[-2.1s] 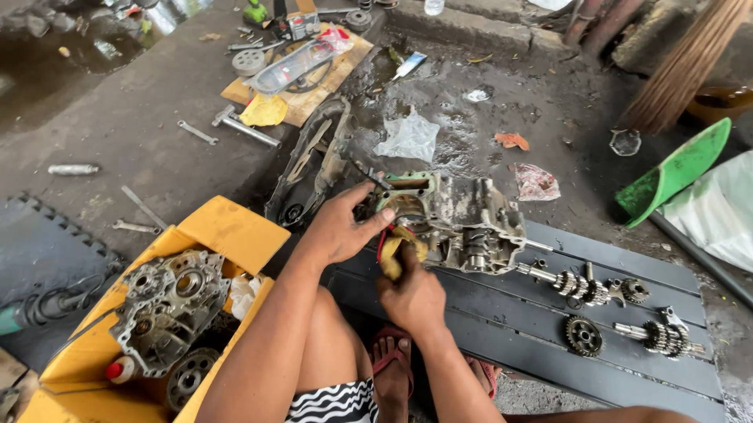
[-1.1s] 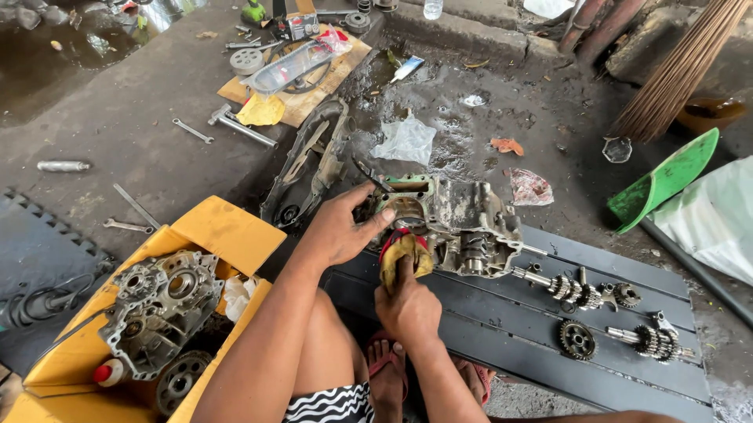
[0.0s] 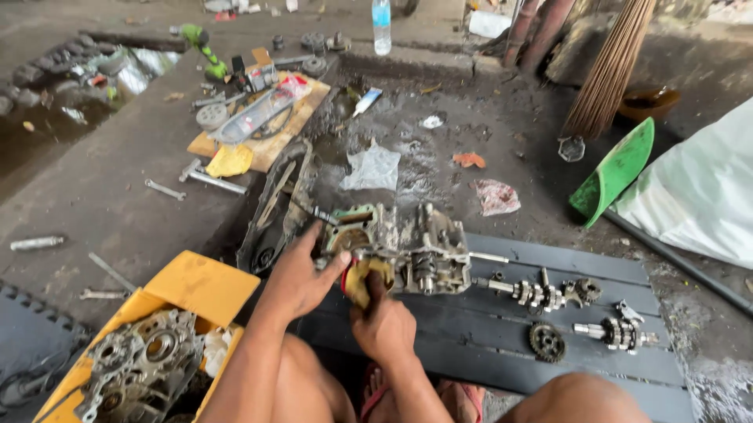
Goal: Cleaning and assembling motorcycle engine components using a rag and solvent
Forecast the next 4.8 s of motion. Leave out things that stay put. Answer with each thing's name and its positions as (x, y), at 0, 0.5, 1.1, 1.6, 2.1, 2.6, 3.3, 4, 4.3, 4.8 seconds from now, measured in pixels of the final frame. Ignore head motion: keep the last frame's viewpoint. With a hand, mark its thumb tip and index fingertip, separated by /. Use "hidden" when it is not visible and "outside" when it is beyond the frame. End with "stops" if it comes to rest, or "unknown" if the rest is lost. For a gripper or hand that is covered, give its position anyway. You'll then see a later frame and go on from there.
red and yellow rag: (366, 277) (366, 271) (432, 258) (419, 216) (248, 226) (303, 273) (300, 263) (304, 245) (315, 241) (447, 193)
silver engine crankcase half: (400, 249) (398, 243) (377, 248) (377, 251) (376, 244) (387, 247) (389, 256) (394, 252) (381, 252) (381, 252)
grooved steel gear shift drum: (425, 271) (425, 271) (425, 271) (425, 271) (425, 271) (407, 267) (401, 223) (394, 210) (388, 208) (388, 208)
left hand: (346, 256)/(318, 224) (337, 262)/(318, 233) (328, 253)/(315, 238) (333, 266)/(327, 236) (252, 254)/(238, 233) (321, 268)/(307, 266) (309, 240)/(303, 235) (308, 227)/(308, 234) (303, 226)/(299, 217) (359, 229)/(380, 230)
right hand: (356, 310)/(374, 270) (355, 301)/(368, 267) (418, 277)/(419, 268) (432, 233)/(448, 259) (449, 215)/(457, 169) (451, 276)/(455, 212) (438, 228)/(444, 218) (424, 229)/(442, 222) (423, 216)/(425, 201) (439, 186)/(448, 185)

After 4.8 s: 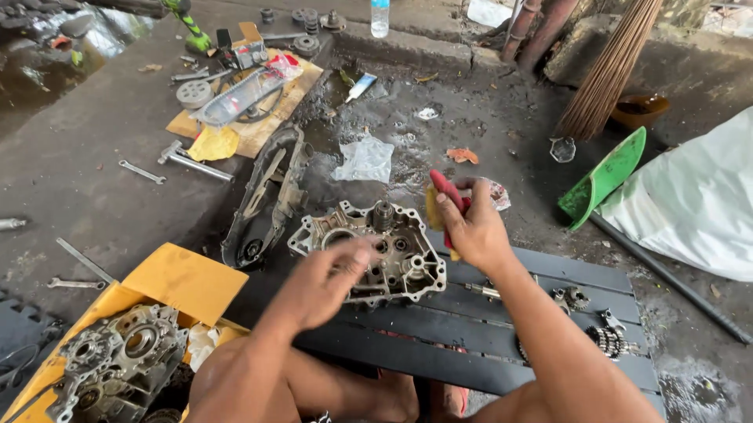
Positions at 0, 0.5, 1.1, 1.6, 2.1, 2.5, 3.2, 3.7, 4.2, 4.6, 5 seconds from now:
red and yellow rag: (445, 206) (375, 251) (379, 266) (414, 273) (389, 245) (369, 228) (369, 255) (378, 268) (381, 266) (409, 228) (401, 239)
left hand: (358, 248)/(377, 245) (296, 241)/(282, 232) (295, 245)/(283, 235) (295, 248)/(285, 239) (293, 249)/(285, 241) (295, 250)/(286, 242) stops
right hand: (438, 200)/(447, 197) (388, 265)/(392, 259) (391, 266)/(379, 274) (386, 256)/(380, 254) (392, 249)/(396, 242) (375, 247)/(377, 230) (387, 264)/(382, 261) (388, 266)/(373, 268) (395, 268)/(378, 277) (415, 249)/(413, 248) (404, 248)/(411, 247)

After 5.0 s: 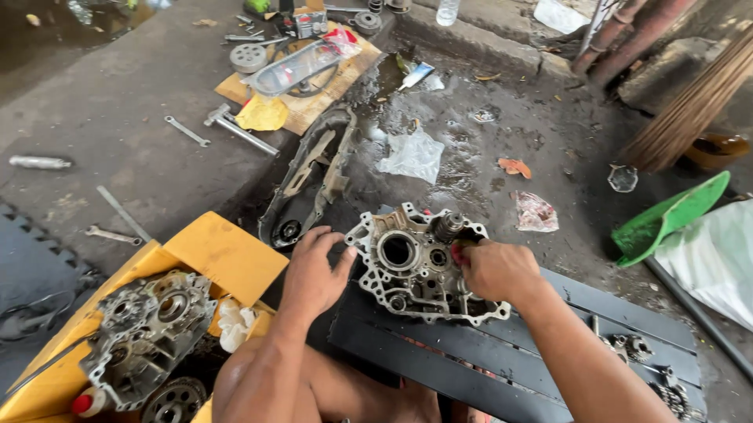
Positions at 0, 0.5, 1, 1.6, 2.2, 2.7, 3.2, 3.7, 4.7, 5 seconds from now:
red and yellow rag: (460, 253) (446, 279) (450, 267) (451, 267) (503, 330) (515, 333) (506, 315) (458, 270) (418, 298) (416, 263)
right hand: (465, 265)/(469, 263) (456, 284)/(455, 286) (468, 270)/(462, 271) (459, 278)/(458, 281) (480, 302)/(459, 283) (497, 325)/(459, 293) (486, 297)/(474, 274) (464, 267)/(465, 271) (433, 302)/(428, 296) (428, 275)/(427, 265)

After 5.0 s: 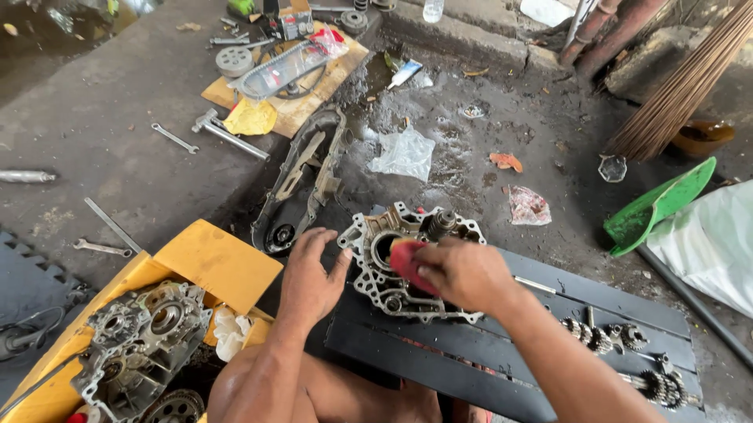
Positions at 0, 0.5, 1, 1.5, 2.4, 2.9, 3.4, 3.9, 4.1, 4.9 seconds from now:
red and yellow rag: (412, 263) (376, 282) (357, 239) (326, 168) (351, 178) (394, 212) (472, 223) (514, 254) (486, 271) (490, 329)
left hand: (349, 252)/(334, 232) (355, 256)/(359, 260) (362, 260)/(355, 231) (335, 182)/(322, 186) (367, 186)/(359, 182) (390, 224)/(383, 198) (481, 228)/(457, 220) (435, 233)/(421, 226) (414, 229)/(404, 225) (429, 265)/(419, 244)
right hand: (425, 275)/(423, 265) (423, 267)/(420, 229) (525, 262)/(527, 236) (579, 271)/(574, 244) (628, 282)/(623, 257) (619, 288)/(613, 263) (528, 276)/(529, 237) (505, 244)/(510, 220) (500, 285)/(483, 257) (514, 339)/(491, 307)

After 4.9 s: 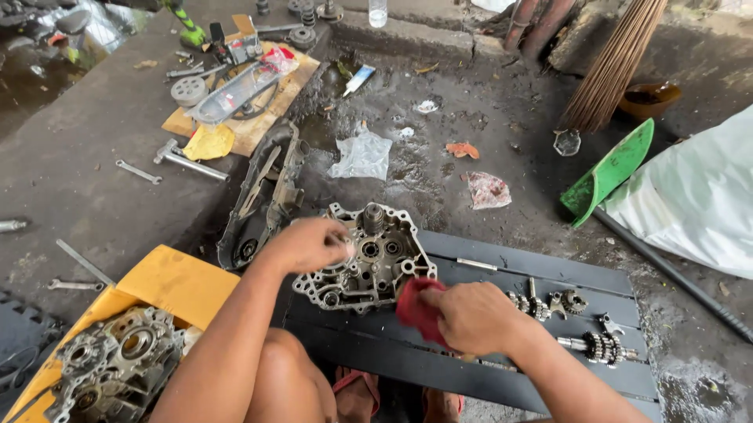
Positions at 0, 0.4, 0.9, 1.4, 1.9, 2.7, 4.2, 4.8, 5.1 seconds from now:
red and yellow rag: (422, 309) (410, 270) (375, 213) (371, 179) (360, 212) (373, 187) (452, 295) (454, 270) (492, 252)
grooved steel gear shift drum: (373, 219) (373, 219) (373, 219) (373, 219) (372, 217) (372, 213) hidden hidden (451, 265)
left hand: (357, 257)/(353, 238) (411, 285)/(405, 282) (359, 237)/(357, 226) (317, 213)/(306, 192) (337, 184)/(384, 206) (312, 240)/(296, 210) (457, 289)/(457, 256) (445, 285)/(441, 262) (472, 294)/(465, 276)
right hand: (443, 316)/(424, 289) (401, 319)/(422, 246) (373, 242)/(384, 210) (390, 177)/(386, 165) (360, 197)/(372, 194) (363, 200)/(387, 200) (470, 282)/(457, 255) (442, 288)/(457, 235) (524, 246)/(497, 242)

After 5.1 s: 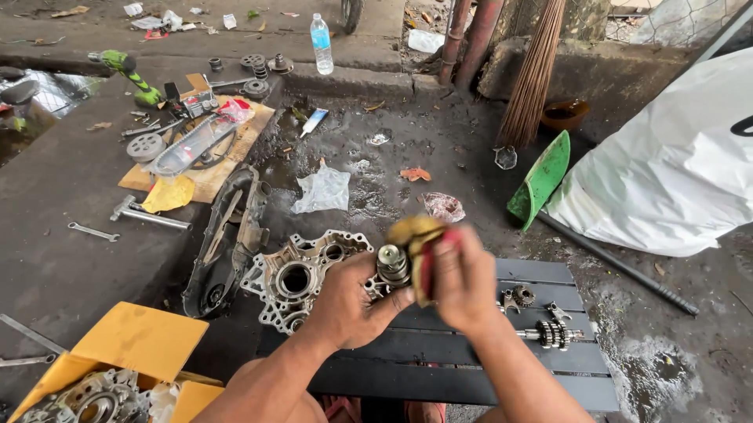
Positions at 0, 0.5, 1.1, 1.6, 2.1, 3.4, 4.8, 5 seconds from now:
red and yellow rag: (424, 249) (431, 233) (441, 242) (413, 287) (404, 289) (354, 254) (453, 220) (398, 237)
grooved steel gear shift drum: (393, 267) (405, 274) (404, 291) (394, 303) (385, 234) hidden (367, 250) (375, 257)
left hand: (412, 289)/(407, 275) (421, 293)/(422, 287) (413, 306)/(423, 301) (412, 324)/(390, 313) (398, 239)/(410, 247) (343, 231)/(359, 254) (330, 221)/(353, 243) (337, 226)/(358, 250)
right hand: (447, 239)/(428, 241) (438, 213)/(434, 211) (477, 204)/(422, 219) (410, 273)/(429, 281) (401, 248)/(394, 239) (356, 241)/(359, 237) (476, 190)/(458, 203) (445, 219)/(420, 229)

